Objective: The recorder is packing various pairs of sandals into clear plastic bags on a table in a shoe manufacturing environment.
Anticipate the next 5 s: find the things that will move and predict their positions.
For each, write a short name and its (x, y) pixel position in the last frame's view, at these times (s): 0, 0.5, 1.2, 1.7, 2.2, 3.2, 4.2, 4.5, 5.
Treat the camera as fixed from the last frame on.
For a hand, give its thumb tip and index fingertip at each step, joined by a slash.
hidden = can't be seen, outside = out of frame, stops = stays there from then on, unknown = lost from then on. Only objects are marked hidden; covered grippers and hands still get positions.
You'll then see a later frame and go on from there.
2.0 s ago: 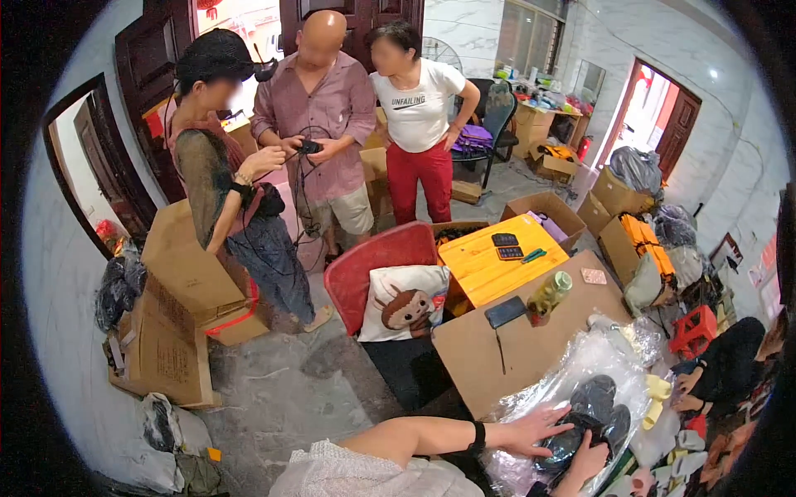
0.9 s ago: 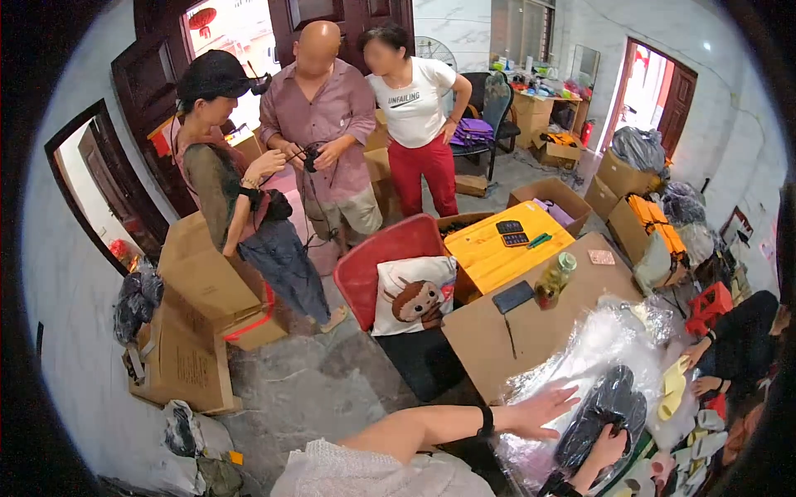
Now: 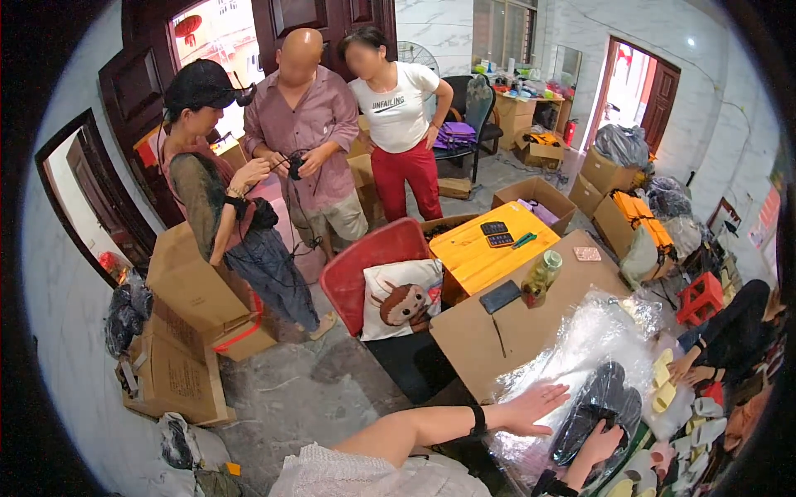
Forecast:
black sandals in clear plastic bag: (599, 414) (597, 414) (595, 472) outside outside hidden hidden hidden hidden
pair of yellow sandals: hidden hidden outside outside outside outside (576, 419) (587, 431) (586, 496)
left hand: (548, 432)/(568, 391) (548, 429)/(568, 390) (541, 430)/(557, 394) (533, 424)/(559, 392) (530, 416)/(555, 387) (536, 425)/(555, 393) (545, 428)/(563, 395) (547, 428)/(564, 395) (532, 449)/(564, 399)
right hand: (606, 421)/(614, 429) (608, 419)/(611, 429) (599, 484)/(597, 486) outside outside outside (581, 424)/(591, 425) (594, 439)/(597, 444) outside

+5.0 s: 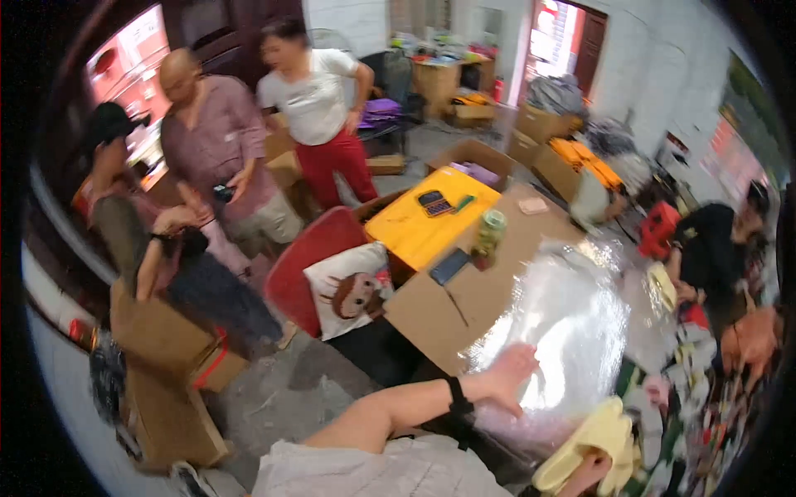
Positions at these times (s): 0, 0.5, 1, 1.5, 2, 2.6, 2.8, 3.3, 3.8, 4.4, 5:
pair of yellow sandals: (590, 447) (596, 455) (558, 441) (554, 426) (576, 362) (572, 364) (564, 357) (585, 392) outside outside hidden
pair of light gray sandals: hidden hidden hidden hidden hidden (650, 437) (650, 437) (650, 437) (650, 437) (650, 437) (658, 422)
clear plastic bag: hidden (558, 344) (563, 338) (572, 346) (578, 354) (565, 350) (559, 348) (587, 379) outside outside hidden
left hand: (518, 414)/(538, 358) (512, 402)/(537, 386) (542, 374)/(548, 366) (544, 418)/(562, 409) (539, 429)/(566, 417) (538, 367)/(545, 338) (530, 369)/(541, 340) (527, 377)/(533, 346) (520, 366)/(529, 339) (513, 361)/(525, 339) (512, 367)/(524, 343)
right hand: (597, 452)/(598, 453) (596, 465)/(607, 461) (551, 457)/(570, 440) (541, 426)/(550, 426) (566, 368)/(581, 364) (579, 372)/(585, 371) (559, 353)/(571, 357) (588, 394)/(590, 401) outside outside (614, 423)/(623, 429)

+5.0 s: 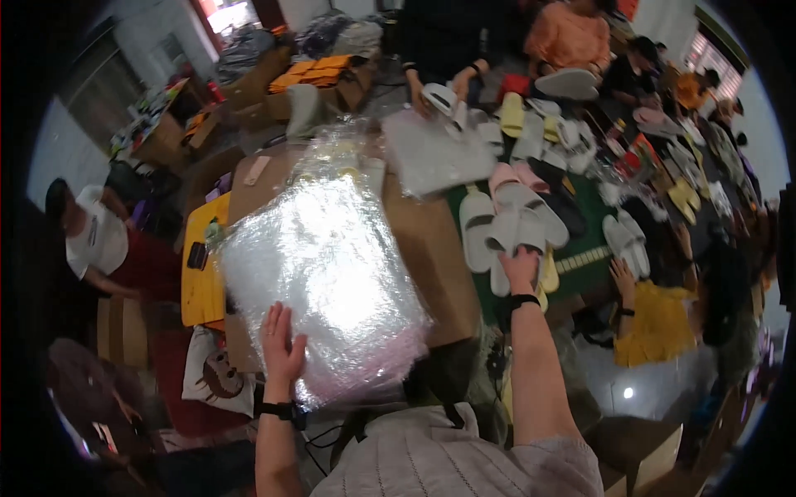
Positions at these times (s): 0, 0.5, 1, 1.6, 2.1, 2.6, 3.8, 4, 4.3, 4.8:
pair of light gray sandals: (516, 239) (459, 269) (250, 338) (248, 328) (273, 318) (392, 337) (317, 406) (313, 405) (336, 387) (321, 378)
clear plastic bag: (330, 280) (330, 280) (330, 280) (330, 280) (330, 280) (330, 280) (314, 276) (316, 278) (313, 278) (303, 289)
left hand: (301, 337)/(288, 310) (310, 335)/(293, 313) (317, 334)/(302, 308) (317, 333)/(301, 308) (319, 330)/(300, 306) (326, 346)/(301, 303) (299, 322)/(308, 313) (297, 317)/(310, 307) (294, 317)/(309, 306) (317, 358)/(324, 338)
right hand: (500, 253)/(520, 247) (517, 260)/(517, 257) (324, 315)/(350, 307) (325, 307)/(341, 289) (329, 287)/(346, 283) (441, 309)/(457, 316) (386, 404)/(388, 380) (378, 410)/(384, 390) (382, 387)/(396, 376) (365, 362)/(380, 358)

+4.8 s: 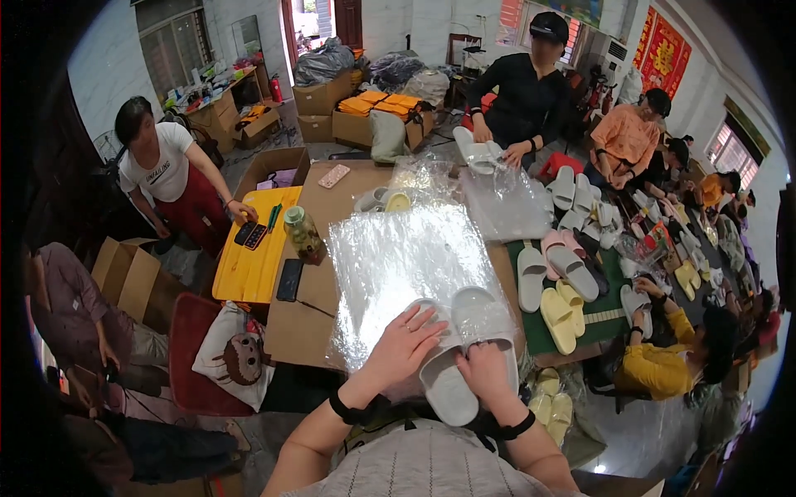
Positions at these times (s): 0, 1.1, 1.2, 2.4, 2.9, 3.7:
pair of light gray sandals: (463, 348) (447, 310) (447, 310) (431, 295) (450, 292) (550, 377)
clear plastic bag: (418, 283) (426, 296) (423, 292) (416, 282) (436, 277) (548, 369)
left hand: (436, 340)/(445, 324) (429, 344)/(428, 311) (427, 336)/(424, 302) (413, 317)/(398, 288) (408, 314)/(390, 287) (400, 327)/(384, 304)
right hand: (456, 357)/(469, 356) (463, 402)/(461, 389) (478, 418)/(474, 407) (433, 280)/(449, 280) (450, 273)/(462, 275) (559, 377)/(562, 379)

